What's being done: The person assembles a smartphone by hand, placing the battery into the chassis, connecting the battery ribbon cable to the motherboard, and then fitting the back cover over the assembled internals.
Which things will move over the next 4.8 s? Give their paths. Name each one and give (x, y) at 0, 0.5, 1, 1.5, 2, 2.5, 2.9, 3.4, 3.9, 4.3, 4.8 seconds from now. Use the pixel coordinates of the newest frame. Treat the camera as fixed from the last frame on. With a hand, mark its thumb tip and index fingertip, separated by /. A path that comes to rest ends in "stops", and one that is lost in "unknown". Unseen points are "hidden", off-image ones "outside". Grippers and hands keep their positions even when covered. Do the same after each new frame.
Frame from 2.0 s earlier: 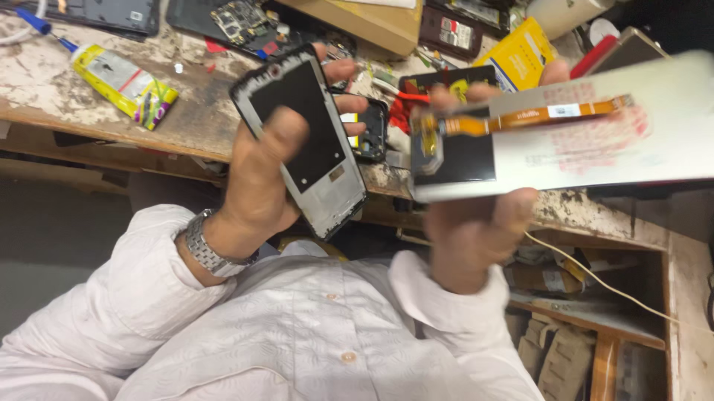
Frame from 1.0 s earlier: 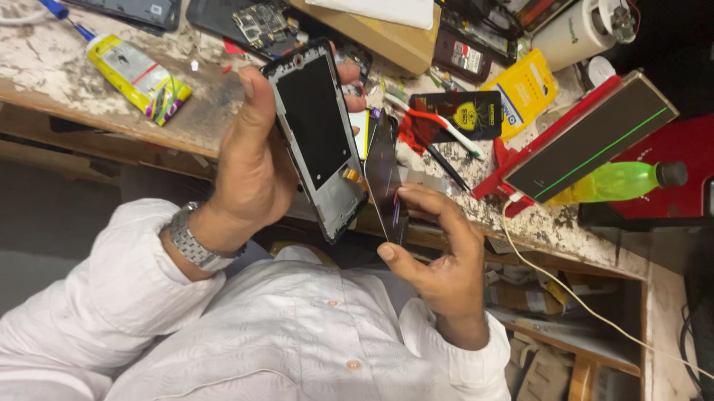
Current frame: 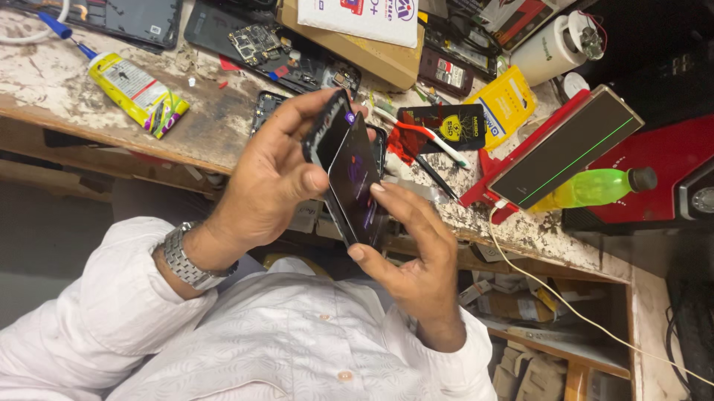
phone chassis with motherboard: (330, 167) (328, 171) (327, 173) (329, 178) (331, 190) (338, 193) (346, 199) (346, 199) (340, 189) stops
phone display panel with orange ribbon cable: (357, 184) (350, 176) (352, 178) (355, 182) (355, 188) (363, 194) (371, 194) (377, 185) (363, 178) (357, 181) (356, 183)
left hand: (319, 177)/(335, 94) (328, 206)/(344, 100) (333, 208)/(348, 102) (336, 213)/(347, 107) (333, 210)/(345, 110) (332, 212)/(345, 115) (339, 205)/(345, 122) (344, 192)/(340, 121) (348, 197)/(339, 121) (349, 205)/(340, 117) (350, 213)/(345, 120)
right hand: (349, 248)/(377, 189) (341, 246)/(369, 184) (343, 247)/(368, 186) (345, 251)/(366, 191) (352, 253)/(367, 195) (364, 255)/(383, 191) (391, 256)/(397, 190) (389, 224)/(394, 185) (374, 225)/(376, 185) (367, 231)/(373, 185) (356, 237)/(363, 189)

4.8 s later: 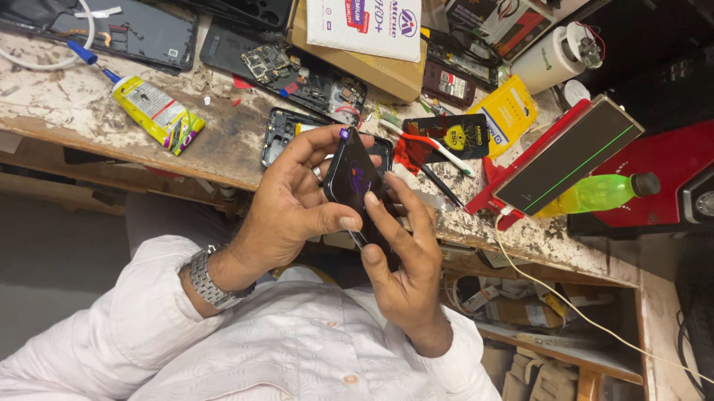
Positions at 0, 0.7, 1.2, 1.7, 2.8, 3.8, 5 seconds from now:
phone chassis with motherboard: (344, 197) (341, 214) (342, 218) (426, 189) (365, 183) (363, 186) (368, 188)
phone display panel with orange ribbon cable: (360, 192) (348, 209) (347, 215) hidden hidden hidden hidden
left hand: (356, 220)/(349, 132) (340, 242)/(328, 142) (325, 238)/(315, 157) (376, 151)/(387, 129) (353, 153)/(351, 115) (350, 178)/(364, 140) (348, 203)/(371, 152)
right hand: (362, 243)/(367, 197) (341, 269)/(346, 213) (342, 276)/(345, 224) (474, 221)/(417, 181) (379, 241)/(382, 202) (386, 224)/(407, 184) (363, 211)/(363, 185)

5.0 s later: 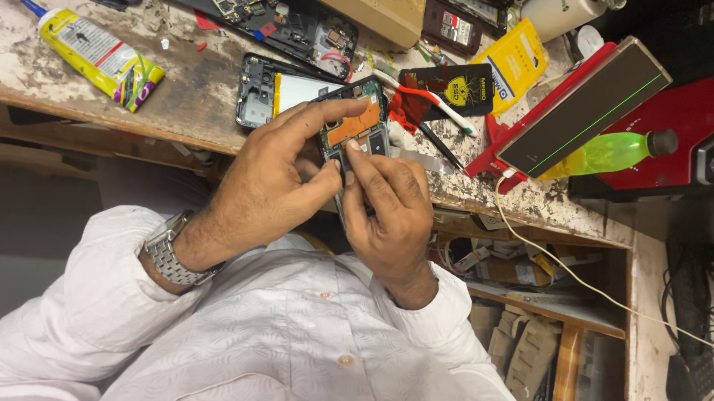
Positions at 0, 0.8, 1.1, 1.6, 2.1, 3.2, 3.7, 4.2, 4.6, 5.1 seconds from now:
phone chassis with motherboard: (357, 147) (352, 149) (352, 148) (352, 148) (351, 146) (355, 161) (352, 167) (349, 164) stops
left hand: (333, 166)/(361, 102) (329, 169)/(357, 100) (331, 167)/(358, 100) (333, 167)/(358, 97) (331, 164)/(356, 98) (331, 174)/(351, 111) (328, 184)/(348, 128) (328, 182)/(348, 126) (329, 182)/(347, 124) (328, 180)/(343, 122)
right hand: (351, 174)/(350, 143) (347, 175)/(346, 142) (345, 179)/(344, 141) (347, 172)/(349, 140) (343, 177)/(339, 140) (345, 184)/(359, 168) (342, 180)/(351, 166) (338, 177)/(352, 172) (344, 175)/(350, 161) (338, 171)/(351, 159)

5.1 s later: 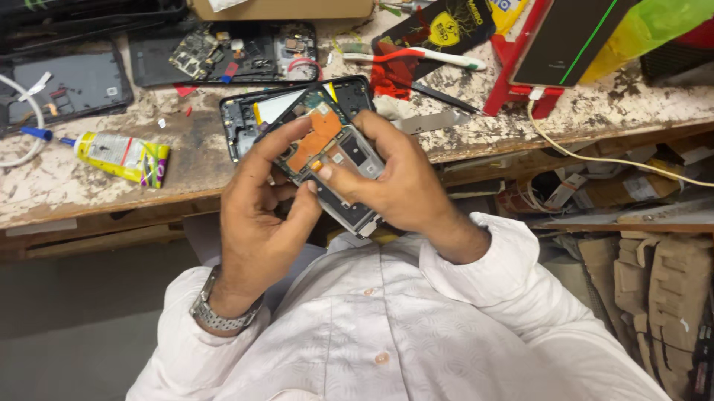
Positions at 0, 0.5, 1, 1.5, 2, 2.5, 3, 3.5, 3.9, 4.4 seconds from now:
left hand: (313, 185)/(299, 122) (314, 188)/(301, 127) (316, 190)/(306, 131) (313, 190)/(299, 128) (306, 189)/(294, 127) (294, 188)/(280, 121) (308, 191)/(302, 120) (308, 189)/(299, 117) stops
right hand: (323, 170)/(338, 152) (322, 171)/(328, 152) (324, 174)/(327, 150) (324, 180)/(326, 149) (324, 183)/(324, 133) (339, 205)/(343, 131) (333, 171)/(321, 153) (347, 175)/(356, 161) (341, 177)/(345, 162) (332, 181)/(338, 160)

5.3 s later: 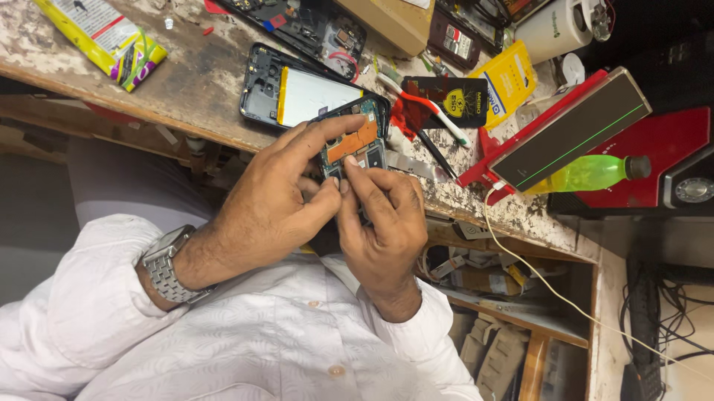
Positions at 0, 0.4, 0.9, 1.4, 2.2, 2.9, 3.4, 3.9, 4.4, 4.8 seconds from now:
phone chassis with motherboard: (357, 163) (353, 163) (352, 163) (354, 163) (350, 166) (346, 180) (344, 184) (340, 179) stops
left hand: (332, 183)/(359, 116) (330, 183)/(358, 117) (330, 184)/(356, 118) (332, 186)/(361, 118) (317, 174)/(350, 106) (320, 184)/(355, 122) (322, 186)/(357, 126) (340, 195)/(342, 115) (333, 193)/(345, 115) (332, 194)/(347, 117)
right hand: (345, 184)/(349, 160) (343, 185)/(348, 161) (341, 185)/(345, 161) (337, 192)/(345, 160) (351, 216)/(380, 152) (339, 208)/(351, 173) (336, 210)/(338, 183) (334, 206)/(349, 174) stops

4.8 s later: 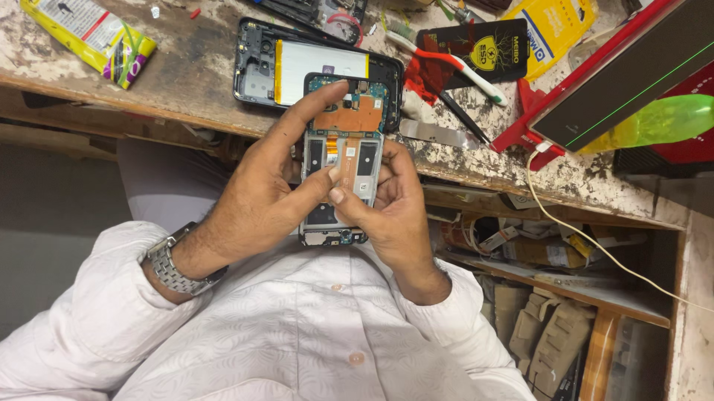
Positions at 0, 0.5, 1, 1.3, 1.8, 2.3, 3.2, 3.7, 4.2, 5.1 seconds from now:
left hand: (333, 173)/(338, 84) (320, 173)/(335, 84) (319, 169)/(334, 81) (316, 168)/(332, 85) (318, 158)/(332, 84) (321, 158)/(332, 84) (328, 166)/(332, 77) (332, 171)/(341, 84) (332, 167)/(334, 75) (329, 155)/(319, 65)
right hand: (337, 190)/(359, 148) (337, 191)/(358, 143) (341, 187)/(358, 140) (333, 181)/(358, 138) (330, 182)/(356, 136) (342, 171)/(382, 120) (345, 157)/(352, 142) (352, 153)/(360, 145) (357, 153)/(361, 132) (349, 160)/(353, 150)

